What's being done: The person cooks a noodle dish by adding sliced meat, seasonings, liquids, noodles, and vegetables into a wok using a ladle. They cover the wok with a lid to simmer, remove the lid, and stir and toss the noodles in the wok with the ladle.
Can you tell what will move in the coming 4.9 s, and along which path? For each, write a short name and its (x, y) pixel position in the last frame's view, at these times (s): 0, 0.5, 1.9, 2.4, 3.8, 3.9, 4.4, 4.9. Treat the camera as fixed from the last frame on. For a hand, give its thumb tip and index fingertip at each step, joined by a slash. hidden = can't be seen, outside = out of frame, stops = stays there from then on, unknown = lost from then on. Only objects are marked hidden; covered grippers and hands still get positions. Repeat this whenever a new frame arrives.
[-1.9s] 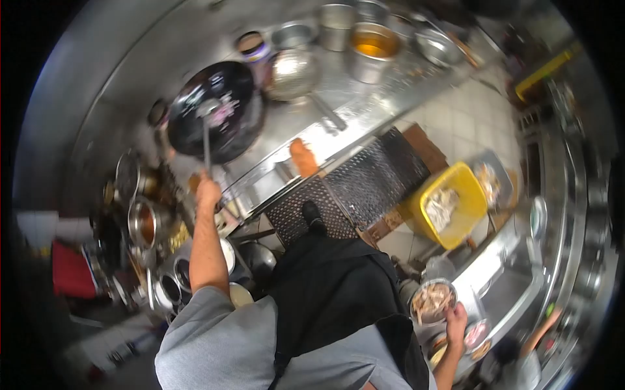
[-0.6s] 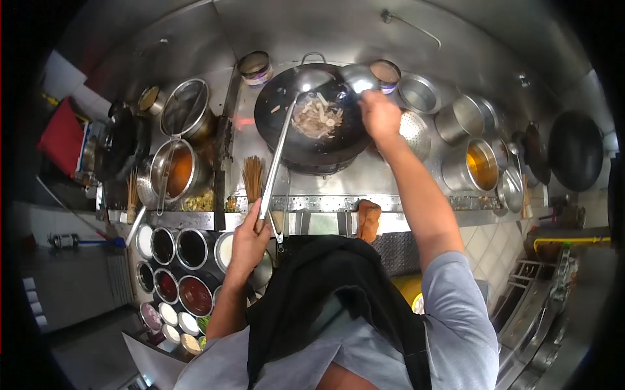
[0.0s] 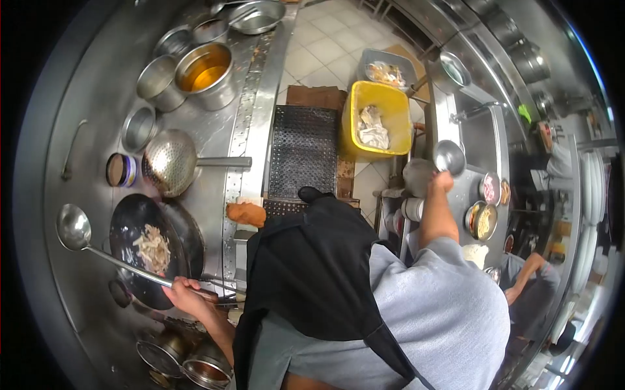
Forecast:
long steel ladle with wooden grip: (127, 266) (157, 276) outside outside (173, 327) (172, 323) (127, 220) (157, 81)
left hand: (178, 279)/(161, 271) (217, 280)/(198, 275) (334, 379)/(337, 380) outside (226, 348)/(209, 346) (223, 340)/(204, 341) (178, 253)/(158, 249) (166, 91)/(156, 96)
right hand: (446, 170)/(439, 171) (345, 129)/(344, 132) (293, 172)/(294, 166) (196, 273)/(187, 270) (188, 284)/(189, 277) (191, 280)/(189, 275) (282, 157)/(270, 152) (339, 112)/(336, 106)

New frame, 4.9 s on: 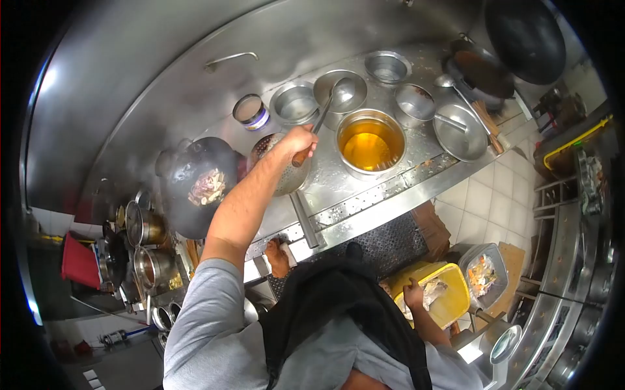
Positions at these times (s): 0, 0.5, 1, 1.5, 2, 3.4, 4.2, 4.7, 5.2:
long steel ladle with wooden grip: (323, 117) (332, 116) (227, 158) (161, 224) (161, 221) (264, 147) (312, 123) (243, 159) (173, 249)
left hand: (317, 140)/(311, 125) (325, 120)/(322, 123) (223, 168)/(228, 169) (164, 240)/(169, 229) (168, 241)/(161, 226) (264, 181)/(259, 161) (310, 134)/(307, 137) (245, 173)/(243, 181) (180, 273)/(177, 255)
right hand: (405, 285)/(411, 277) (412, 297)/(417, 290) (374, 289)/(377, 280) (197, 253)/(198, 248) (198, 250)/(202, 249) (356, 270)/(354, 258) (378, 273)/(380, 261) (343, 282)/(342, 270) (287, 293)/(282, 283)

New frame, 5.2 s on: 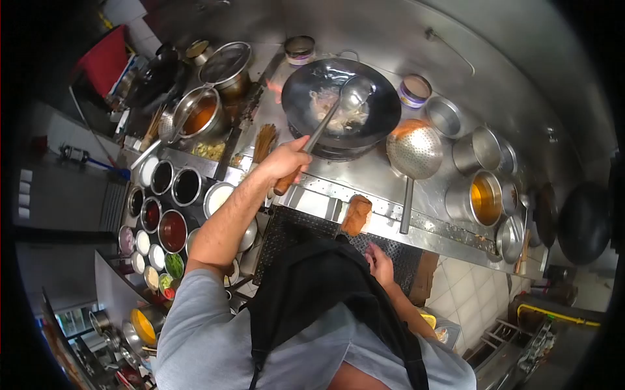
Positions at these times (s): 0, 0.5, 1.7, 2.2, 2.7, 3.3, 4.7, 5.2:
long steel ladle with wooden grip: (321, 129) (293, 144) (154, 245) (154, 245) (152, 250) (151, 264) (153, 267) (155, 273)
small metal spoon: hidden hidden (130, 285) (137, 269) (132, 273) (131, 255) (147, 287) (132, 293)
left hand: (309, 159)/(308, 136) (309, 193)/(292, 168) (130, 291)/(131, 290) (135, 274)/(137, 272) (131, 284)/(132, 280) (130, 259)/(130, 257) (145, 294)/(146, 291) (133, 298)/(133, 295)
right hand: (368, 256)/(370, 244) (327, 188)/(319, 180) (175, 268)/(175, 261) (171, 270)/(173, 262) (169, 271)/(170, 264) (165, 277)/(167, 273) (169, 280)/(172, 277) (168, 281)/(170, 278)

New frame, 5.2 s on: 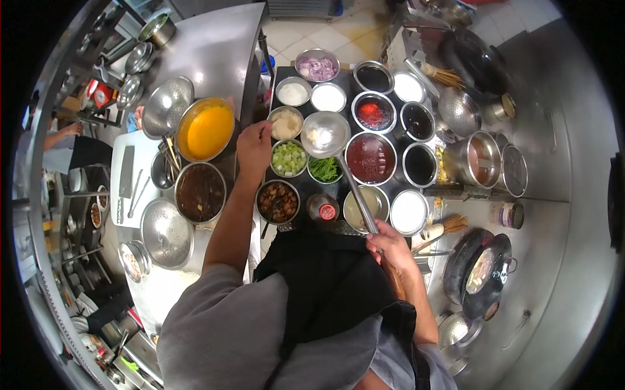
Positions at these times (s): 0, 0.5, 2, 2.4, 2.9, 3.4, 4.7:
long steel ladle with wooden grip: (356, 193) (477, 291) (480, 318) (478, 319) (480, 312) (473, 321) (454, 256)
sauce bottle with red cap: (322, 209) (322, 209) (485, 265) (497, 262) (500, 254) (495, 264) (326, 213)
left hand: (270, 126)/(271, 122) (300, 176)/(306, 165) (479, 278)/(493, 253) (491, 270)/(500, 262) (496, 262)/(502, 255) (490, 272)/(498, 263) (339, 227)/(321, 204)
right hand: (370, 237)/(363, 225) (458, 323)/(462, 311) (465, 329)/(471, 326) (466, 328)/(469, 322) (467, 318)/(469, 316) (462, 330)/(465, 324) (442, 291)/(448, 272)

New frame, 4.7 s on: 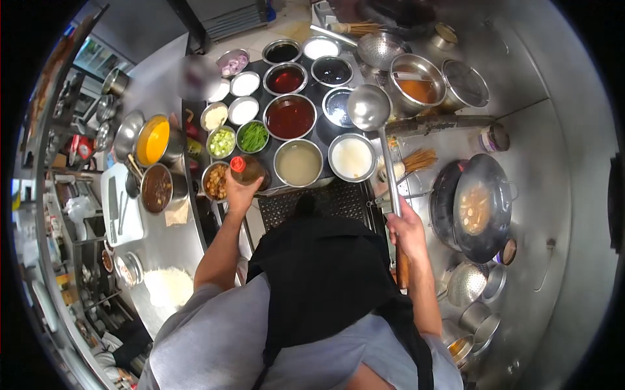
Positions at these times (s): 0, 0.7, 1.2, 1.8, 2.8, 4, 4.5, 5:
long steel ladle with wooden grip: (390, 171) (365, 149) (371, 147) (370, 116) (438, 228) (482, 248) (441, 164) (247, 68)
small metal spoon: hidden hidden (307, 101) (324, 83) (323, 80) stops
left hand: (262, 180)/(239, 164) (265, 104)/(270, 90) (303, 88)/(305, 80) (313, 68)/(314, 71) (322, 81)/(327, 72) (428, 224)/(432, 220) (394, 214)/(406, 187) (238, 107)/(243, 97)
right hand: (389, 216)/(394, 193) (358, 178)/(368, 162) (362, 171)/(369, 160) (364, 137)/(368, 131) (432, 258)/(433, 246) (464, 272)/(477, 266) (409, 219)/(424, 197) (356, 283)/(358, 282)

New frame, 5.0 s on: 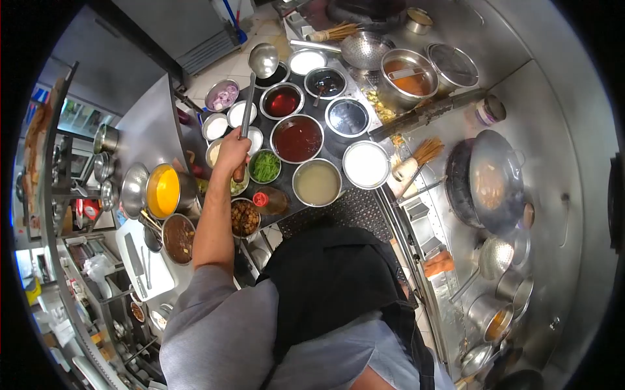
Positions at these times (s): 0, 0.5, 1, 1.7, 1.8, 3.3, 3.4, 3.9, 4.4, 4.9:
long steel ladle with wooden grip: (249, 102) (245, 109) (241, 105) (291, 102) (384, 126) hidden (482, 193) stops
block of dried white noodles: hidden hidden hidden hidden hidden (225, 347) (225, 347) (218, 326) (222, 336) (356, 389)
left hand: (247, 143)/(249, 131) (244, 144)/(248, 134) (242, 141)/(246, 131) (271, 154)/(272, 133) (342, 181)/(341, 149) (476, 271)/(479, 273) (452, 303)/(453, 304) (258, 352)/(262, 347) (254, 359)/(258, 355) (416, 378)/(420, 378)
right hand: (394, 283)/(396, 281) (394, 278)/(398, 274) (395, 278)/(400, 274) (404, 290)/(406, 286) (407, 297)/(409, 293) (279, 359)/(278, 360) (237, 364)/(235, 364) (205, 339)/(192, 340) (191, 332)/(190, 326) outside

